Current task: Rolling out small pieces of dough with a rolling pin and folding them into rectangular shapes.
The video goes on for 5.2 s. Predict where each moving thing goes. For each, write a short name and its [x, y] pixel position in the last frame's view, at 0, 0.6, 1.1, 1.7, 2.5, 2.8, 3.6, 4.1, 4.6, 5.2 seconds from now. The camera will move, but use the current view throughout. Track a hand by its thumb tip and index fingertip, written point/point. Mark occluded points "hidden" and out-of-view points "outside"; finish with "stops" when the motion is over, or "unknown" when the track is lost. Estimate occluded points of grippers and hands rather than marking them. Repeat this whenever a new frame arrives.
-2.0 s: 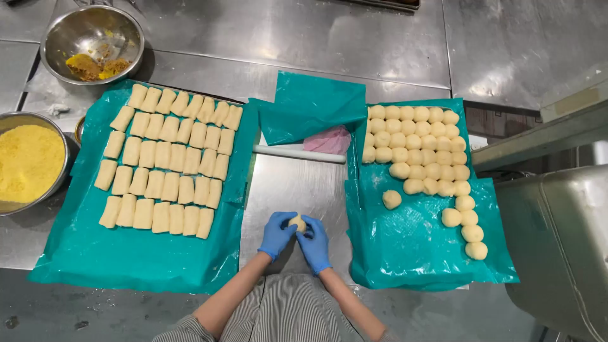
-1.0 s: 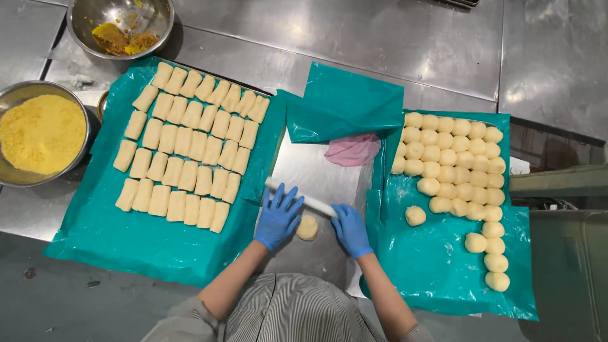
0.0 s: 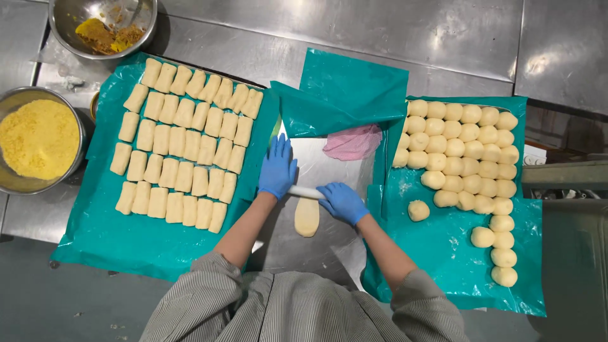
white rolling pin: [306, 192] [310, 227] [311, 240] [312, 161] stops
piece of dough: [307, 216] [307, 208] [306, 212] [307, 223] [304, 237] [303, 231] [302, 223] [301, 219] [306, 227] [279, 236]
left hand: [296, 159]/[286, 138] [295, 203]/[282, 179] [288, 244]/[291, 227] [309, 195]/[308, 180] [308, 217]/[308, 194] [301, 262]/[298, 222] [305, 240]/[294, 209] [304, 226]/[301, 202] [305, 230]/[302, 221] [286, 226]/[293, 221]
right hand: [319, 204]/[318, 191] [324, 212]/[334, 190] [323, 247]/[325, 232] [316, 188]/[314, 182] [308, 216]/[313, 195] [305, 249]/[316, 220] [303, 228]/[319, 206] [307, 223]/[310, 202] [307, 228]/[309, 214] [290, 234]/[282, 227]

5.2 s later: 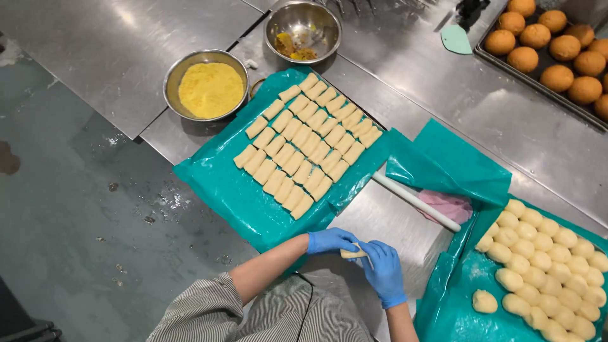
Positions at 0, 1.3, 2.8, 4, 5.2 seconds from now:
white rolling pin: [416, 202] [416, 202] [416, 202] [397, 234] [417, 209]
piece of dough: [353, 252] [233, 143] [242, 140] stops
piece of dough: [509, 279] [509, 279] [376, 250] [378, 253] [384, 242]
left hand: [355, 250]/[359, 250] [225, 144]/[216, 139] [377, 251]/[378, 243] [362, 233]/[373, 223] [371, 225]/[383, 216]
right hand: [362, 257]/[361, 245] [424, 291]/[443, 283] [373, 255]/[386, 245] [399, 268]/[406, 253] [405, 250]/[411, 237]

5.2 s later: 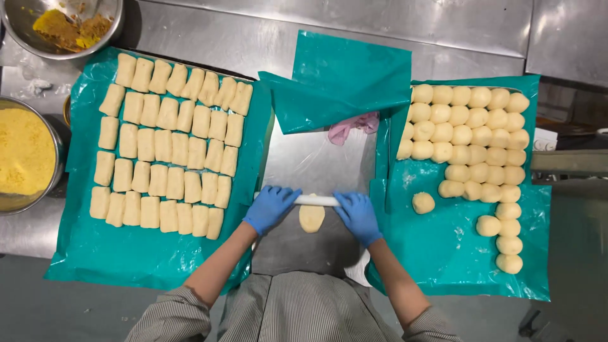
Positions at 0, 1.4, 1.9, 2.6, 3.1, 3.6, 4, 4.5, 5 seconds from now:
white rolling pin: [309, 199] [319, 198] [320, 161] stops
piece of dough: [312, 215] [313, 233] [313, 235] [312, 241] [314, 234] [315, 223] [311, 235] [295, 255] [204, 256]
left hand: [294, 204]/[300, 189] [301, 173]/[293, 153] [315, 205]/[314, 185] [306, 266]/[305, 230] [313, 241]/[305, 215] [315, 214]/[305, 190] [307, 239]/[308, 218] [306, 243]/[302, 221] [213, 244]/[209, 234]
right hand: [336, 207]/[336, 191] [338, 174]/[352, 152] [319, 206]/[322, 185] [313, 256]/[318, 230] [313, 234]/[329, 212] [318, 212]/[334, 193] [317, 235]/[322, 218] [311, 245]/[311, 237] [291, 267]/[287, 249]

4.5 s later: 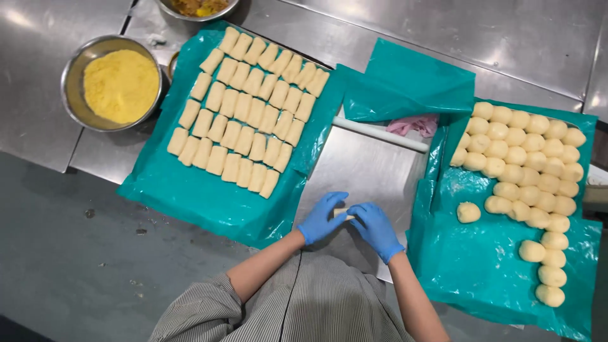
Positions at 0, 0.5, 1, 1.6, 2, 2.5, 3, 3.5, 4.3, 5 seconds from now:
white rolling pin: [380, 134] [380, 134] [380, 134] [380, 134] [380, 134] [380, 134] [380, 134] [386, 129] [362, 213] [375, 167]
piece of dough: [343, 214] [252, 204] [248, 207] [256, 201] [262, 215] stops
piece of dough: [458, 158] [458, 158] [458, 158] [458, 158] [453, 153] [462, 152] [361, 205] [362, 207] [364, 211] [370, 183]
left hand: [345, 218]/[345, 196] [253, 206]/[250, 197] [247, 209]/[243, 198] [257, 206]/[242, 189] [290, 206]/[282, 189] [325, 195]/[322, 179] [348, 202]/[350, 194] [367, 212]/[369, 194] [338, 212]/[342, 196] [359, 150]/[351, 121]
right hand: [349, 221]/[351, 213] [329, 234]/[331, 213] [340, 240]/[346, 215] [497, 205]/[486, 210] [443, 163]/[444, 157] [440, 150]/[447, 147] [355, 212]/[363, 201] [397, 147]/[406, 129] [371, 225]/[373, 212] [378, 170]/[394, 148]

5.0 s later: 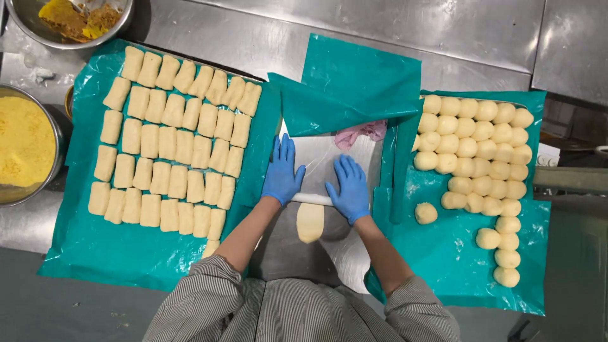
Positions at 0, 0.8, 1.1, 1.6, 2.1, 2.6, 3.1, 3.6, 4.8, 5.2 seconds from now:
white rolling pin: [313, 199] [318, 222] [317, 234] [313, 256] [359, 207] [370, 199] stops
piece of dough: [310, 221] [313, 232] [315, 226] [312, 234] [312, 248] [317, 241] [312, 233] [314, 231] [311, 219] [313, 244]
left hand: [304, 165]/[288, 136] [309, 186]/[300, 161] [301, 219]/[287, 194] [295, 269]/[287, 243] [326, 219]/[320, 195] [328, 222]/[326, 196] [313, 260]/[306, 221] [311, 241]/[303, 216] [307, 225]/[304, 206] [307, 253]/[311, 243]
right hand: [327, 183]/[339, 158] [339, 197]/[341, 178] [331, 230]/[347, 207] [328, 270]/[331, 256] [361, 243]/[372, 232] [339, 222]/[349, 203] [309, 254]/[322, 221] [314, 245]/[333, 222] [316, 225]/[317, 210] [311, 248]/[311, 242]

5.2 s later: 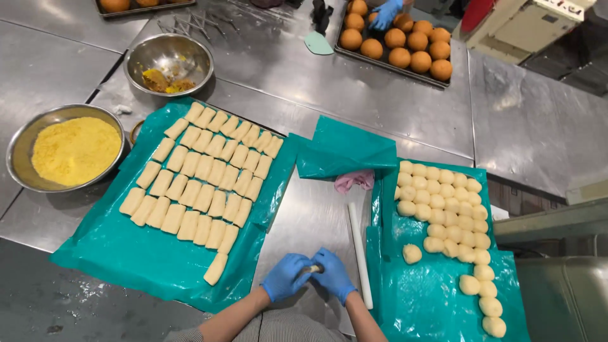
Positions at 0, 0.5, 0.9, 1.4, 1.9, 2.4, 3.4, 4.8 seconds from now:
white rolling pin: [360, 255] [360, 255] [360, 255] [360, 255] [360, 255] [360, 255] [357, 247] [330, 236]
piece of dough: [313, 269] [279, 259] [206, 254] [199, 251] [211, 261] stops
piece of dough: [407, 208] [407, 208] [407, 208] [407, 208] [419, 203] [343, 235] [339, 255] [336, 223]
left hand: [309, 271]/[313, 261] [272, 262]/[276, 259] [205, 255]/[197, 246] [210, 247]/[195, 231] [335, 244]/[339, 231] [322, 242]/[323, 227] [339, 259]/[339, 238] [321, 207]/[315, 181]
right hand: [310, 271]/[312, 265] [288, 282]/[285, 266] [292, 279]/[292, 261] [403, 260]/[416, 258] [421, 201]/[423, 204] [335, 242]/[340, 232] [359, 267]/[367, 258] [352, 221]/[352, 214]

